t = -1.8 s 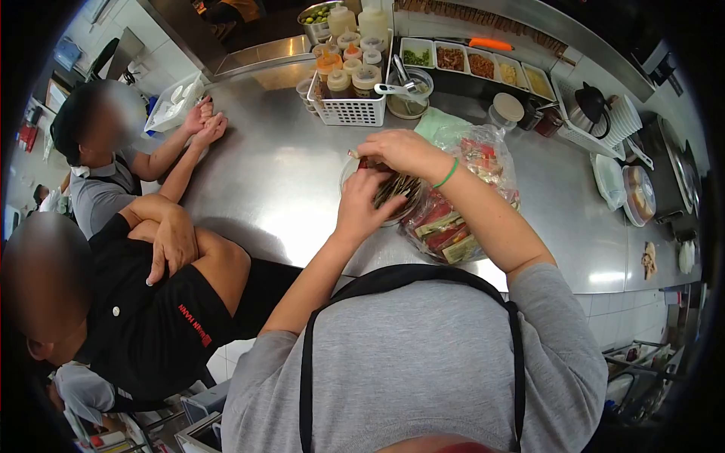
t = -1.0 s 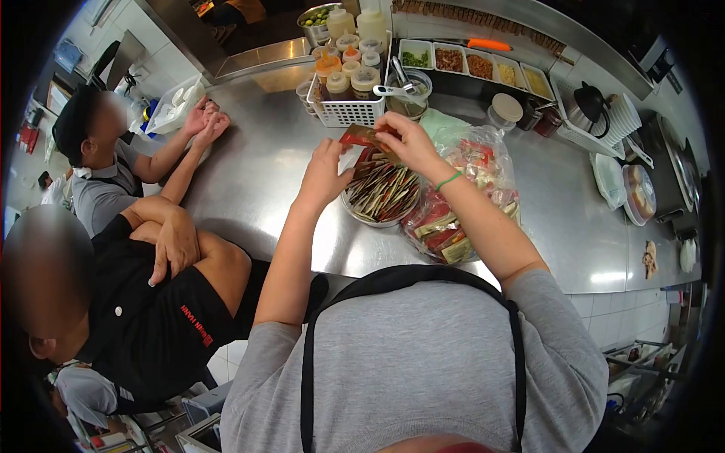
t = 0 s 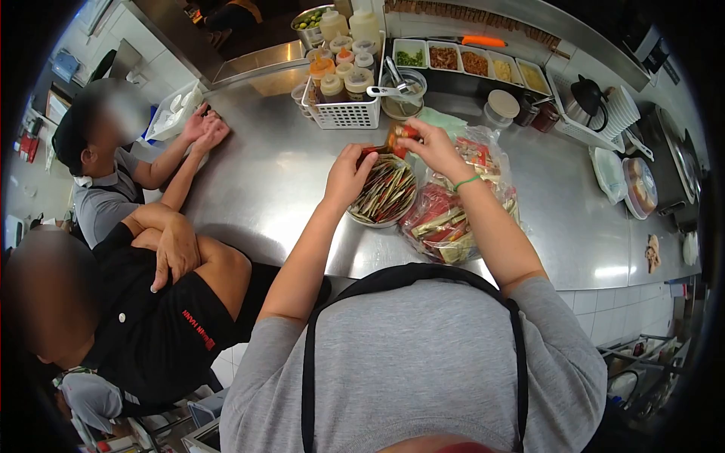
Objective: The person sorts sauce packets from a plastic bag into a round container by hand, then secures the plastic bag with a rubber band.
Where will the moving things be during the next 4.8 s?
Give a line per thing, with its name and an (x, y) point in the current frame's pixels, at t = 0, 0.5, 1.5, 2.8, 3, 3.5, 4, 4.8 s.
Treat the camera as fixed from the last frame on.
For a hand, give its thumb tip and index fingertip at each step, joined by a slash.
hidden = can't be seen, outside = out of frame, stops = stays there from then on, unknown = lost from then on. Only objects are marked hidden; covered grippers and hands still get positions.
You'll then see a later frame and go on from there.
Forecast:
red sauce packets: (394, 140) (417, 146) (503, 168) (501, 173) (501, 173) (501, 173) (501, 173) hidden
small bunch of yellow and red sauce packets: hidden hidden hidden hidden hidden (543, 200) (549, 202) (496, 183)
left hand: (376, 157)/(373, 151) (402, 142)/(403, 142) (459, 157)/(457, 139) (494, 135)/(471, 110) (519, 222)/(504, 166) (519, 196)/(521, 170) (517, 241)/(516, 174) (495, 244)/(516, 202)
right hand: (399, 140)/(404, 130) (432, 161)/(433, 149) (520, 178)/(522, 178) (525, 171)/(525, 179) (549, 183)/(554, 182) (541, 205)/(544, 196) (551, 200)/(552, 193) (494, 183)/(494, 177)

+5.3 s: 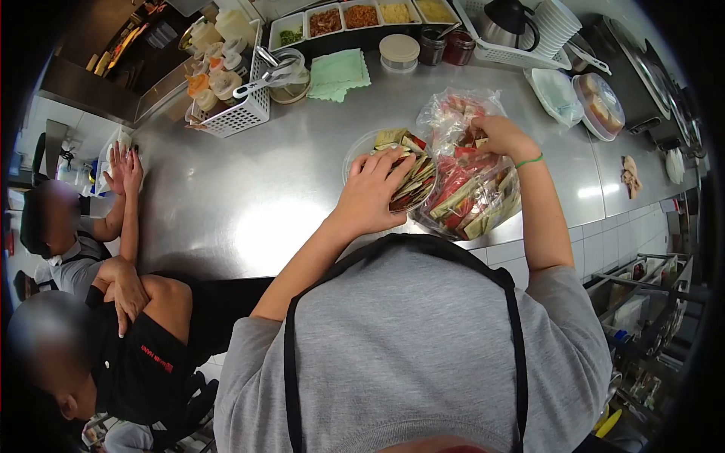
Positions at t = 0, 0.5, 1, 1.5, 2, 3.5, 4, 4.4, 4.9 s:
red sauce packet: hidden (422, 108) (351, 150) (367, 142) hidden hidden hidden hidden hidden
yellow sauce packet: hidden (462, 120) (438, 114) (414, 108) (420, 101) hidden hidden hidden hidden
left hand: (402, 211)/(413, 157) (401, 211)/(416, 162) (400, 213)/(411, 163) (401, 212)/(414, 162) (395, 141)/(393, 126) (407, 182)/(379, 131) (400, 184)/(376, 135) (399, 183)/(378, 136) (421, 203)/(396, 124)
right hand: (479, 147)/(480, 137) (454, 103)/(455, 91) (362, 151)/(356, 143) (418, 96)/(424, 90) (420, 93)/(431, 90) (390, 154)/(382, 124) (434, 121)/(431, 113) (459, 139)/(458, 107) (469, 138)/(462, 108)

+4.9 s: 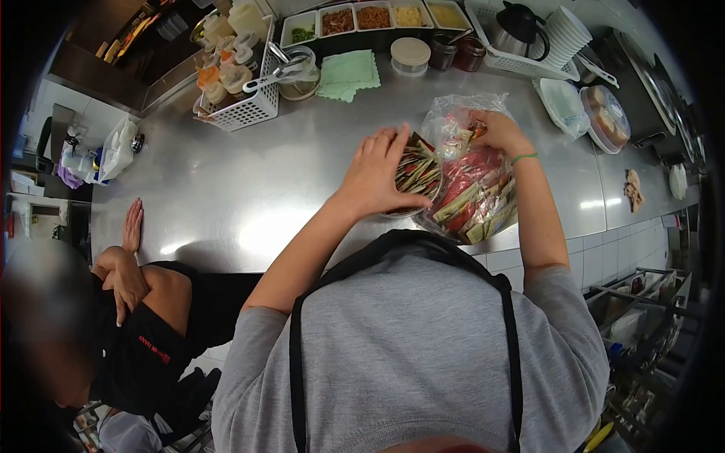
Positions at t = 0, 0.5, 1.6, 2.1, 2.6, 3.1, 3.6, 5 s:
yellow sauce packet: hidden (473, 116) (391, 117) (386, 112) (400, 118) (397, 109) (363, 110) hidden
left hand: (426, 207)/(404, 127) (391, 207)/(413, 150) (386, 214)/(411, 158) (396, 195)/(399, 144) (360, 123)/(362, 118) (376, 133)/(381, 125) (330, 162)/(326, 144) (358, 146)/(363, 141)
right hand: (476, 145)/(470, 114) (490, 124)/(488, 110) (407, 140)/(402, 127) (394, 133)/(395, 131) (402, 104)/(402, 95) (392, 110)/(393, 96) (374, 105)/(370, 98) (471, 154)/(476, 124)

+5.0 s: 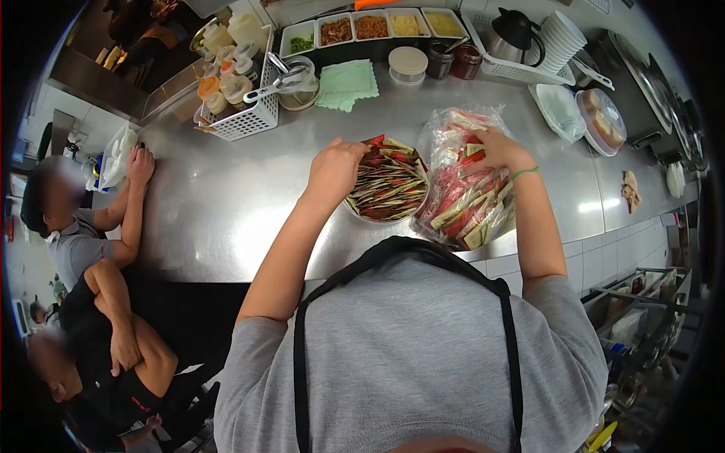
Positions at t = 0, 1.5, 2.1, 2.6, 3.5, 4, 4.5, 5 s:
bunch of red and yellow sauce packets: hidden (520, 110) (363, 159) (366, 149) (384, 143) (372, 143) (367, 138) (368, 136)
left hand: (359, 156)/(363, 151) (407, 241)/(421, 159) (396, 224)/(414, 178) (369, 189)/(362, 151) (347, 146)/(350, 138) (354, 152)/(355, 142) (357, 149)/(355, 142) (349, 154)/(343, 145)
right hand: (469, 162)/(474, 132) (534, 129)/(538, 118) (384, 145)/(387, 135) (374, 155)/(385, 144) (423, 141)/(418, 134) (413, 152)/(411, 141) (403, 149)/(401, 147) (395, 127)/(393, 120)

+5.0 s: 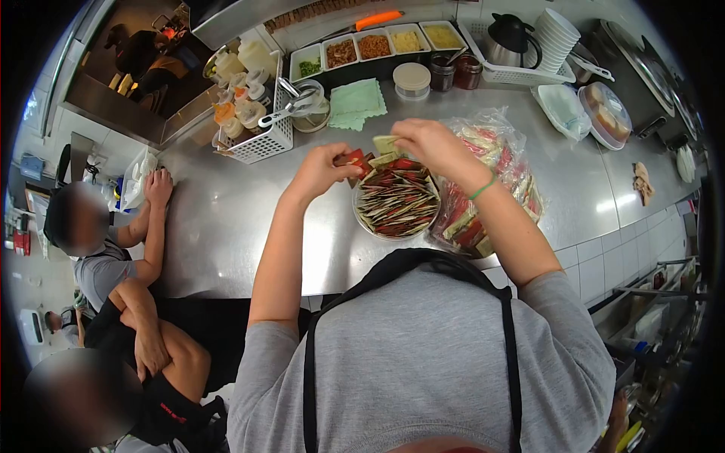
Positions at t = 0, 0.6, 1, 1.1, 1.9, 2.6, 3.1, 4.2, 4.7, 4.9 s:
bunch of red and yellow sauce packets: (376, 153) (380, 147) (380, 155) (379, 157) (383, 162) (398, 165) (394, 170) hidden hidden hidden
red sauce packet: hidden hidden hidden hidden hidden hidden hidden hidden (483, 132) (498, 120)
left hand: (360, 172)/(355, 163) (349, 147)/(347, 138) (366, 153)/(369, 153) (372, 156)/(376, 154) (365, 166)/(361, 161) (381, 162)/(378, 160) (384, 164)/(383, 162) (370, 169)/(371, 167) (428, 210)/(410, 147) (420, 240)/(412, 164)
right hand: (400, 143)/(398, 136) (408, 143)/(412, 140) (402, 154)/(408, 150) (398, 159)/(401, 148) (407, 159)/(408, 152) (415, 167)/(414, 159) (404, 167)/(400, 162) (456, 166)/(451, 156) (504, 140)/(503, 138) (521, 126)/(515, 122)

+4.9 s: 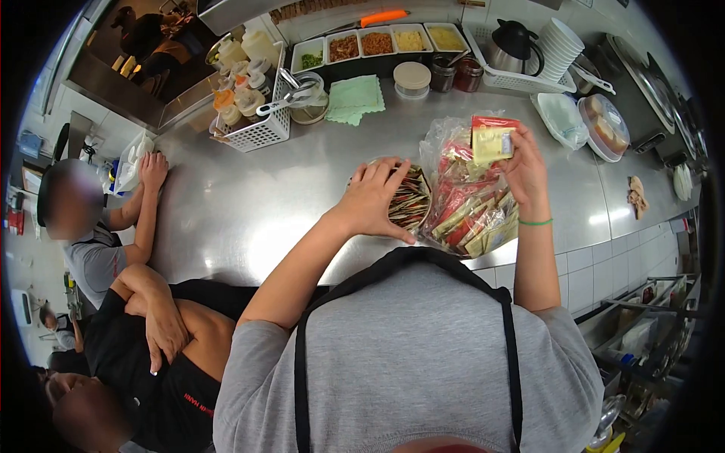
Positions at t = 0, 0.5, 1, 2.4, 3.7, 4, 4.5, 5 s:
red sauce packet: (494, 122) (382, 153) (390, 166) hidden hidden hidden hidden hidden
yellow sauce packet: (493, 144) (429, 222) (429, 222) (382, 157) hidden hidden hidden hidden
yellow sauce packet: hidden hidden hidden hidden hidden (429, 130) (381, 161) (375, 168)
left hand: (409, 236)/(405, 160) (408, 239)/(408, 179) (411, 243)/(408, 178) (367, 160)/(371, 146) (363, 174)/(364, 167) (407, 216)/(395, 156) (405, 243)/(398, 176) (404, 242)/(398, 176)
right hand: (517, 129)/(511, 125) (393, 137)/(391, 128) (418, 204)/(411, 173) (398, 157)/(400, 147) (496, 131)/(499, 133) (451, 121)/(453, 124) (392, 152)/(397, 147) (385, 165)/(385, 162)

